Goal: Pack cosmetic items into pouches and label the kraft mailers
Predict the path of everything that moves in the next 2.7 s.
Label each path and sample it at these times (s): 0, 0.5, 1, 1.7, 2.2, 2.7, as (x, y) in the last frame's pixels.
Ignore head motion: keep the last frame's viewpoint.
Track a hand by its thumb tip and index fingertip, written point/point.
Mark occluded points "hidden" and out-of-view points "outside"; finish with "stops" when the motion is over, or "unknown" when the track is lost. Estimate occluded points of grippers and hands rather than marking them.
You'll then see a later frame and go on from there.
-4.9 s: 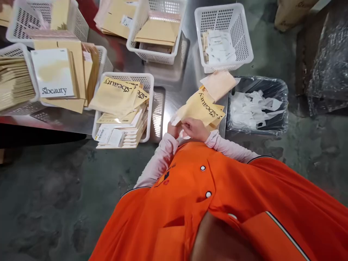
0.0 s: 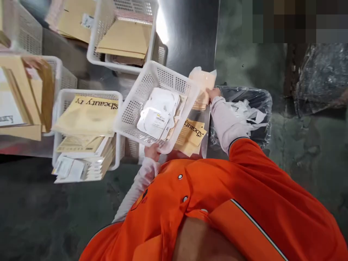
white perforated plastic basket: (158, 107) (162, 90) (166, 90) stops
white barcode shipping label: hidden hidden hidden (164, 106) (163, 112) (166, 126)
bunch of white cosmetic packets: (159, 113) (163, 99) (169, 99) (171, 92) (170, 93) (172, 101)
bunch of flat sachets and small beige samples: (177, 116) (181, 103) (184, 99) stops
left hand: (160, 145)/(156, 138) (163, 125)/(158, 123) (164, 101)/(163, 95) (157, 106)/(160, 95) (156, 108)/(162, 92) (170, 97)/(174, 77)

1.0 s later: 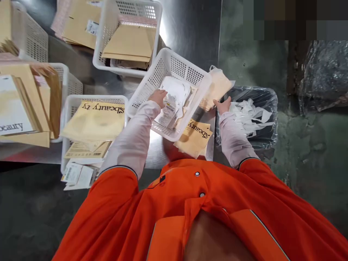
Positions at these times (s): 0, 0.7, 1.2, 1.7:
white barcode shipping label: hidden (169, 107) (169, 113) (173, 128)
left hand: (169, 103)/(169, 96) (162, 108)/(165, 96) (161, 109)/(166, 93) (174, 98)/(178, 78)
right hand: (215, 101)/(225, 94) (173, 112)/(173, 109) (175, 112)/(173, 110) (169, 126)/(169, 126)

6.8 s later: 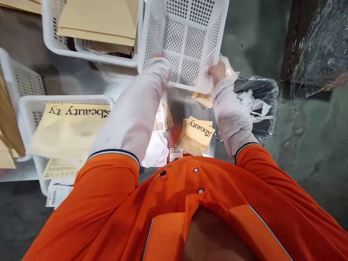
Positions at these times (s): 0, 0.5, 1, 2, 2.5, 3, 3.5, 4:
white perforated plastic basket: (184, 40) (185, 70) (185, 63) stops
stack of peach translucent pouches: (220, 80) (220, 80) (223, 87) (211, 103) stops
white barcode shipping label: (176, 154) (176, 154) (177, 156) (178, 161) (187, 152) (160, 177) (160, 177) (156, 130)
bunch of white cosmetic packets: (156, 150) (156, 150) (156, 150) (156, 150) (155, 147) (156, 149) (157, 150) (160, 157)
right hand: (209, 69)/(208, 66) (214, 66)/(229, 58) (217, 94)/(219, 92) (176, 157)/(174, 149) (187, 112)/(189, 108) (164, 146)/(170, 140) (165, 117)/(161, 111) (184, 102)/(183, 99)

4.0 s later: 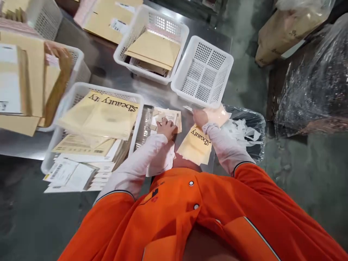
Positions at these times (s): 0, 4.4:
white barcode shipping label: (190, 110) (204, 119)
left hand: (172, 134)/(176, 127) (155, 152)/(154, 151)
right hand: (195, 114)/(193, 112) (197, 113)/(193, 104)

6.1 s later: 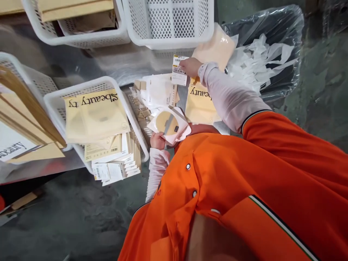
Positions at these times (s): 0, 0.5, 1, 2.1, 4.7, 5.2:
bunch of white cosmetic packets: (170, 125) (172, 125) (169, 125) (170, 125) (162, 122) (162, 122)
white packet with round beige pad: (167, 124) hidden hidden hidden (187, 122) (182, 116)
left hand: (164, 130)/(162, 131) (164, 131)/(161, 136) (161, 130)/(160, 135) (158, 130)/(158, 136) (181, 124)/(177, 122) (178, 121)/(173, 115)
right hand: (182, 67)/(183, 71) (183, 70)/(185, 69) (182, 69)/(184, 69) (182, 69)/(185, 70) (186, 112)/(184, 113) (183, 116)/(181, 113)

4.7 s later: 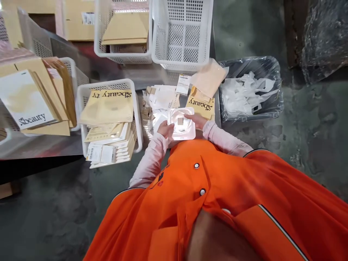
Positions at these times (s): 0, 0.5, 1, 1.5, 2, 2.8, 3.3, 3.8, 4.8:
yellow beauty pouch: (200, 108) (200, 108) (200, 108) (200, 109) (200, 108) (198, 110) (201, 112) (204, 118) (189, 101)
white packet with round beige pad: (183, 124) (179, 118) (182, 118) (184, 117) (185, 118) (191, 126) (190, 129) hidden hidden
right hand: (182, 115)/(180, 116) (179, 118)/(178, 115) (184, 111)/(182, 115) (189, 127)/(189, 129) (193, 125)/(189, 125) (195, 117)/(193, 119) (192, 123)/(194, 127) (191, 131)/(191, 133) (204, 95)/(206, 92)

